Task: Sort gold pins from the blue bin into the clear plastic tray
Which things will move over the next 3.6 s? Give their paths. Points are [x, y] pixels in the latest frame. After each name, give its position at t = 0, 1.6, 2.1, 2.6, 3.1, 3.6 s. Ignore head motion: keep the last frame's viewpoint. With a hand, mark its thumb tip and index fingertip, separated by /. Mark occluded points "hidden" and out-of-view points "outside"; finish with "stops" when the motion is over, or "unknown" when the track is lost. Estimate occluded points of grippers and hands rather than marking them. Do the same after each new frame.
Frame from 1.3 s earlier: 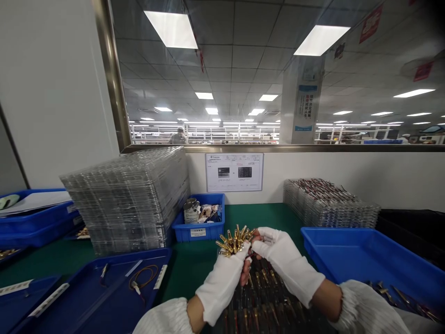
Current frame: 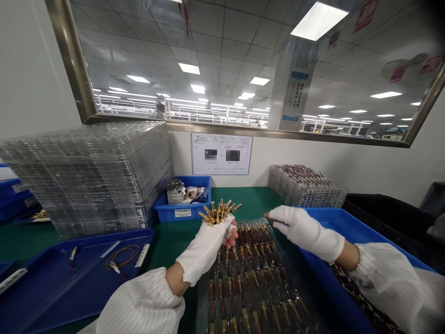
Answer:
bundle of gold pins with wires: [219, 214] [220, 243] [223, 222] [229, 245] [231, 245] [234, 242]
left hand: [235, 214]/[236, 225] [242, 254]/[243, 247] [242, 226]/[245, 225] unknown
right hand: [275, 225]/[264, 217] [225, 270]/[211, 232] [227, 245]/[236, 198] [221, 269]/[213, 235] [223, 267]/[215, 242] [225, 259]/[217, 230]

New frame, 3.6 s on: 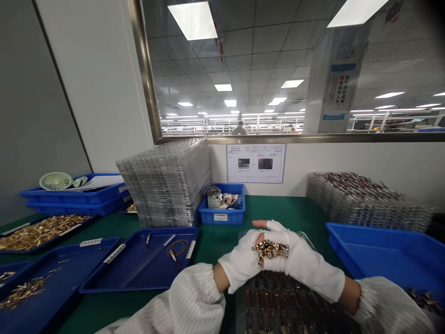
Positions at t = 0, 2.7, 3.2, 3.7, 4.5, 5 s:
bundle of gold pins with wires: [270, 250] [254, 220] [236, 207] [237, 208] [252, 221] [266, 258]
left hand: [271, 243]/[278, 240] [263, 223]/[264, 229] [248, 207]/[251, 214] [251, 207]/[253, 215] [269, 224]/[272, 231] [269, 271]/[271, 258]
right hand: [263, 264]/[253, 235] [280, 219]/[282, 218] unknown

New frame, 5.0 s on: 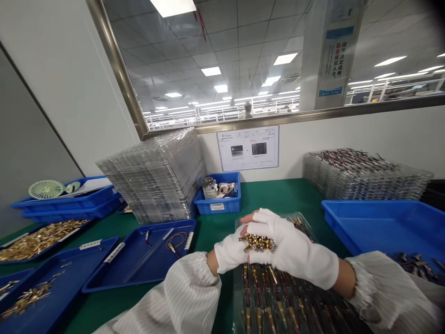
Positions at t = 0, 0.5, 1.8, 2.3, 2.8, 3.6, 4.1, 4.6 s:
bundle of gold pins with wires: [258, 243] [262, 235] [253, 209] [255, 208] [254, 208] [249, 203] [241, 198] [242, 199]
gold pin with wires: hidden hidden hidden hidden [270, 204] [274, 197] [271, 270] [272, 274]
left hand: [263, 254]/[265, 242] [268, 247]/[275, 234] [264, 212]/[263, 224] [264, 212]/[261, 220] [264, 212]/[267, 219] [258, 206]/[258, 209] [252, 200]/[252, 205] [253, 201]/[255, 206]
right hand: [250, 263]/[241, 237] [252, 250]/[247, 240] [264, 210]/[263, 198] [262, 215]/[261, 194] [271, 207]/[265, 203] [283, 192]/[282, 190] [272, 261]/[274, 268] [290, 254]/[288, 266]

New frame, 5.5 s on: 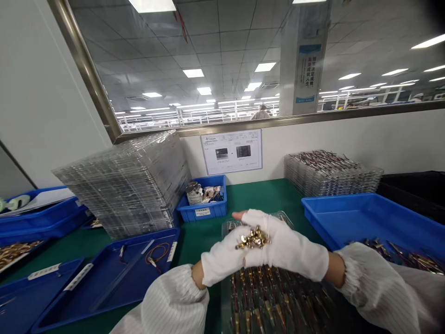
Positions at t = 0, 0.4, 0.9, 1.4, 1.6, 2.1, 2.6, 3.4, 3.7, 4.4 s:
bundle of gold pins with wires: [253, 239] [252, 246] [253, 232] [246, 240] [248, 228] [251, 238] [251, 215] [244, 214] [248, 217] [250, 219]
right hand: [242, 263]/[232, 219] [239, 265]/[236, 255] [244, 243]/[239, 227] [241, 255]/[231, 217] [244, 245]/[250, 197] [240, 250]/[235, 236] [249, 224]/[246, 204] [258, 219]/[255, 196] [264, 220]/[256, 199] [259, 217]/[251, 200]

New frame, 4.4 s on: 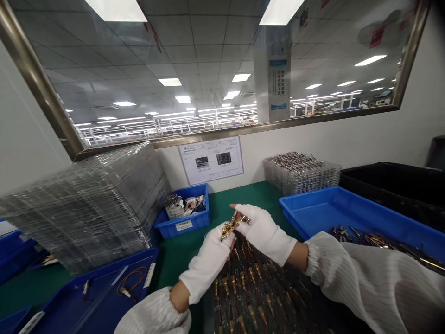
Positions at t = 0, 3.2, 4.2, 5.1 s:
bundle of gold pins with wires: [231, 226] [231, 242] [227, 251] [232, 230]
left hand: [236, 232]/[233, 240] [244, 252]/[244, 261] [235, 255]/[244, 246] [237, 232]/[239, 246]
right hand: [239, 224]/[230, 207] [239, 245]/[229, 211] [215, 271]/[205, 254] [224, 238]/[221, 213]

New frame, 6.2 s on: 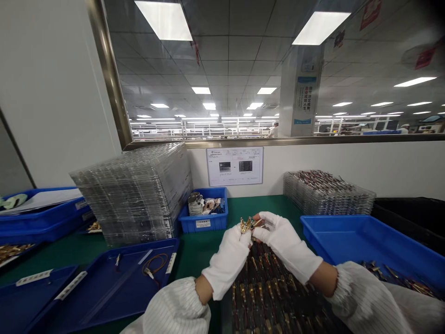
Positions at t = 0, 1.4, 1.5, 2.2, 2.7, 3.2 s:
bundle of gold pins with wires: [248, 226] [254, 232] [265, 261] [273, 270] [268, 271] [272, 261]
left hand: [251, 229]/[250, 239] [267, 238]/[271, 245] [277, 256]/[282, 265] [275, 267]/[286, 278] [281, 273]/[283, 302] [276, 270]/[278, 296]
right hand: [254, 229]/[254, 221] [279, 279]/[271, 252] [281, 268]/[273, 237] [273, 274]/[261, 244] [273, 265]/[267, 273] [279, 263]/[275, 270]

